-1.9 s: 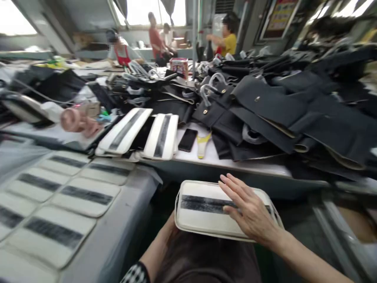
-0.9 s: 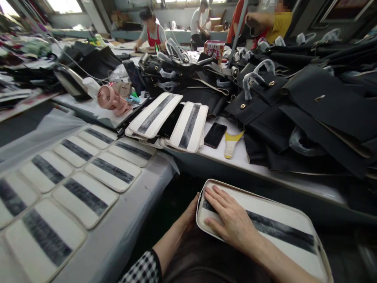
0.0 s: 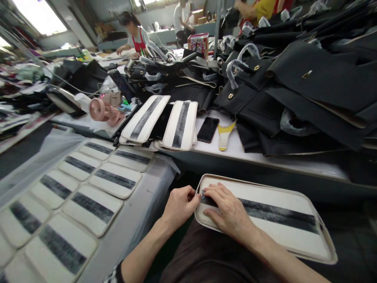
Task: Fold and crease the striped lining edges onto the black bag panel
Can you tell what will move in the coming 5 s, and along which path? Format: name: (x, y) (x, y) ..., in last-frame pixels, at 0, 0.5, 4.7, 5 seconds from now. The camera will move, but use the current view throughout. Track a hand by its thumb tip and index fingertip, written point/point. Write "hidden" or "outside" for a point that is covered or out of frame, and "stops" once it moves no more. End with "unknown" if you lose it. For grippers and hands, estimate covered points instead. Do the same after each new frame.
black bag with white striped base panel: (259, 214) (265, 214) (272, 213) (268, 211)
left hand: (199, 195)/(197, 200) (198, 196)/(198, 201) (320, 246)/(338, 235) (322, 251)/(345, 246)

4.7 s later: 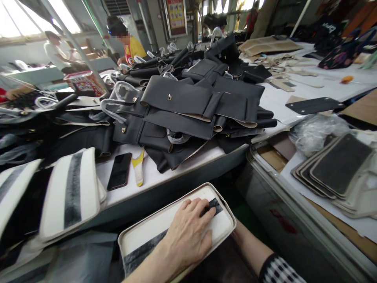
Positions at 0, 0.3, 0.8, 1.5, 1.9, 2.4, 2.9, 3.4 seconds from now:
black bag with white striped base panel: (177, 233) (175, 234) (174, 237) (172, 236) (169, 236) (167, 238) (164, 239) (164, 236)
left hand: (213, 233)/(218, 212) (215, 236)/(224, 217) (218, 235)/(221, 219) (217, 237)/(217, 219) (215, 237)/(213, 220) (213, 234)/(215, 222) (211, 233)/(220, 203) (213, 230)/(218, 205)

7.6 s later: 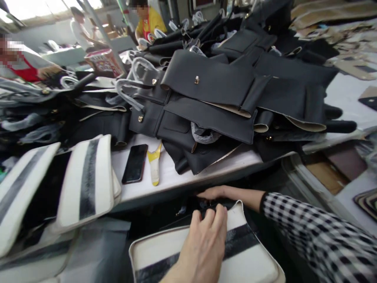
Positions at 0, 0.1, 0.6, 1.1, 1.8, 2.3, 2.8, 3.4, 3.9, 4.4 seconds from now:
black bag with white striped base panel: (203, 253) (202, 259) (199, 275) (188, 280) outside (183, 276) outside outside (186, 281) (193, 267)
left hand: (221, 235)/(226, 209) (220, 237)/(225, 212) (159, 249)/(168, 238) (140, 256)/(149, 243) (133, 260)/(145, 246) (133, 238)/(152, 237) (122, 268)/(145, 260) (138, 252)/(151, 256) (137, 264)/(142, 248) (147, 250)/(148, 243)
right hand: (193, 198)/(204, 206) (187, 197)/(198, 209) (174, 203)/(186, 213) (165, 216)/(184, 222) (139, 232)/(163, 230) (132, 237)/(157, 234) (130, 246)/(151, 250) (117, 264)/(126, 257) (154, 249)/(150, 234) (212, 218)/(201, 210)

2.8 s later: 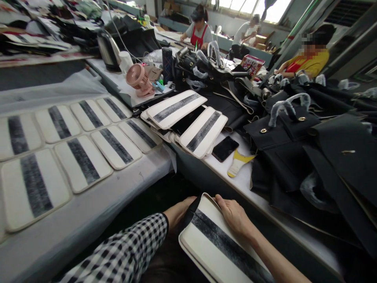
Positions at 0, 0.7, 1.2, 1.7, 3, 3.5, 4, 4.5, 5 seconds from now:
black bag with white striped base panel: (227, 245) (225, 248) (245, 258) (245, 256) (249, 269) (252, 269) (252, 274) (251, 274) (248, 269)
left hand: (202, 199)/(205, 208) (205, 199)/(203, 209) (225, 211)/(220, 204) (223, 209)/(216, 204) outside outside outside outside outside
right hand: (216, 195)/(210, 209) (210, 196)/(200, 195) (230, 215)/(221, 202) (278, 251)/(262, 232) unknown

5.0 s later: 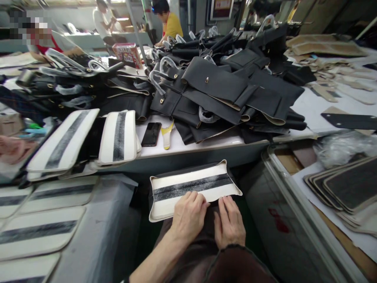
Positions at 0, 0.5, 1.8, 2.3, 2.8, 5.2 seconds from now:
black bag with white striped base panel: (193, 189) (192, 188) (188, 189) (189, 189) (190, 185) (204, 184)
left hand: (205, 203)/(203, 207) (193, 207)/(191, 211) (157, 218)/(153, 216) (155, 215)/(149, 207) (168, 214)/(169, 185) (243, 193)/(245, 193)
right hand: (217, 214)/(221, 199) (200, 217)/(201, 203) (169, 232)/(164, 217) (165, 234)/(160, 218) (168, 170)/(164, 167) unknown

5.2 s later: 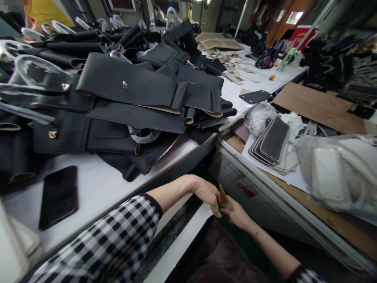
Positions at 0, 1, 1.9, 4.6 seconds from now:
yellow and white scraper: hidden (225, 223) (211, 229) hidden
left hand: (219, 217)/(220, 206) (205, 205)/(221, 195) (213, 206)/(218, 196) (185, 178)/(190, 175)

